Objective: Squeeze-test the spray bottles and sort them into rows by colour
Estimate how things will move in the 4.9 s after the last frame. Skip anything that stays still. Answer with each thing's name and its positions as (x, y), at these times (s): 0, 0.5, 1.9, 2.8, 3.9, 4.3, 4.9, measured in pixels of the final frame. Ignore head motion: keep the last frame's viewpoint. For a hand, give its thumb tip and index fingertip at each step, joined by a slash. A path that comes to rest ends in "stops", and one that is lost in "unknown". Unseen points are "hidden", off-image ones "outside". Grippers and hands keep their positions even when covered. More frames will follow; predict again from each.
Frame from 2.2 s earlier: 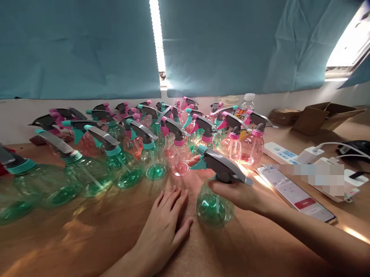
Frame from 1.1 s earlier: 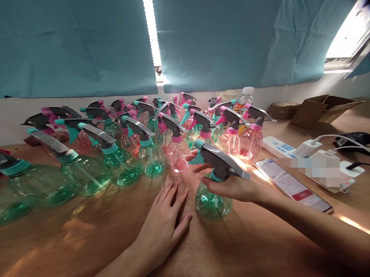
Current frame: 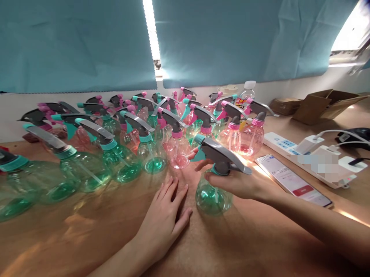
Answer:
right hand: (205, 177)/(195, 161) (208, 175)/(204, 170) (201, 174)/(192, 155) (199, 173)/(189, 150) (204, 173)/(197, 163) (204, 173)/(200, 165) (202, 172)/(188, 144)

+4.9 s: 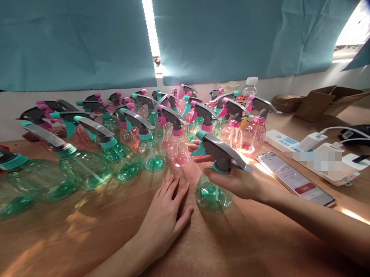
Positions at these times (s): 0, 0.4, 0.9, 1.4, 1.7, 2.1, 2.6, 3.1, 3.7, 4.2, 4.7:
right hand: (203, 170)/(188, 141) (204, 170)/(189, 145) (202, 170)/(190, 161) (202, 171)/(191, 147) (201, 170)/(190, 146) (204, 172)/(191, 149) (204, 172)/(193, 150) (206, 171)/(203, 162) (203, 171)/(191, 148) (205, 172)/(194, 155) (204, 172)/(193, 149)

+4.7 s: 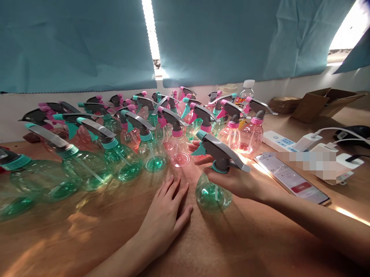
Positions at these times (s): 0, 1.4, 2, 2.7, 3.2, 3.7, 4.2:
green spray bottle with grey and teal trigger: (215, 182) hidden (215, 182) (215, 182) (206, 182) (134, 226) outside

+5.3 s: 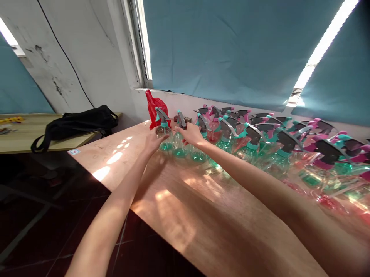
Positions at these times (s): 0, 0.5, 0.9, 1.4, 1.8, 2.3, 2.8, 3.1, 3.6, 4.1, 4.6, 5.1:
green spray bottle with grey and teal trigger: (180, 138) (179, 140) (178, 142) (218, 193) (300, 225) (341, 224) (354, 218) (355, 219) (362, 221) (363, 222) (354, 222) (354, 223)

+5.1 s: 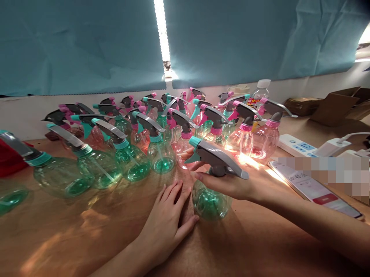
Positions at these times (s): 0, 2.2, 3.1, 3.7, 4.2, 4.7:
right hand: (195, 175)/(187, 157) (209, 175)/(219, 179) (203, 174)/(174, 150) (197, 178)/(176, 162) (202, 179)/(174, 157) (204, 178)/(180, 157)

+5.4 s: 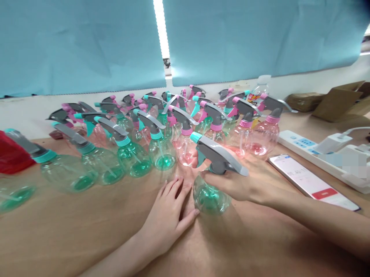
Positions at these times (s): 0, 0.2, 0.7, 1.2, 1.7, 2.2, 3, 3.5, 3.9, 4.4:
right hand: (207, 170)/(205, 170) (206, 172)/(215, 173) (202, 172)/(193, 172) (202, 173)/(181, 162) (205, 169)/(202, 171) (207, 173)/(211, 176) (208, 171)/(192, 168) unknown

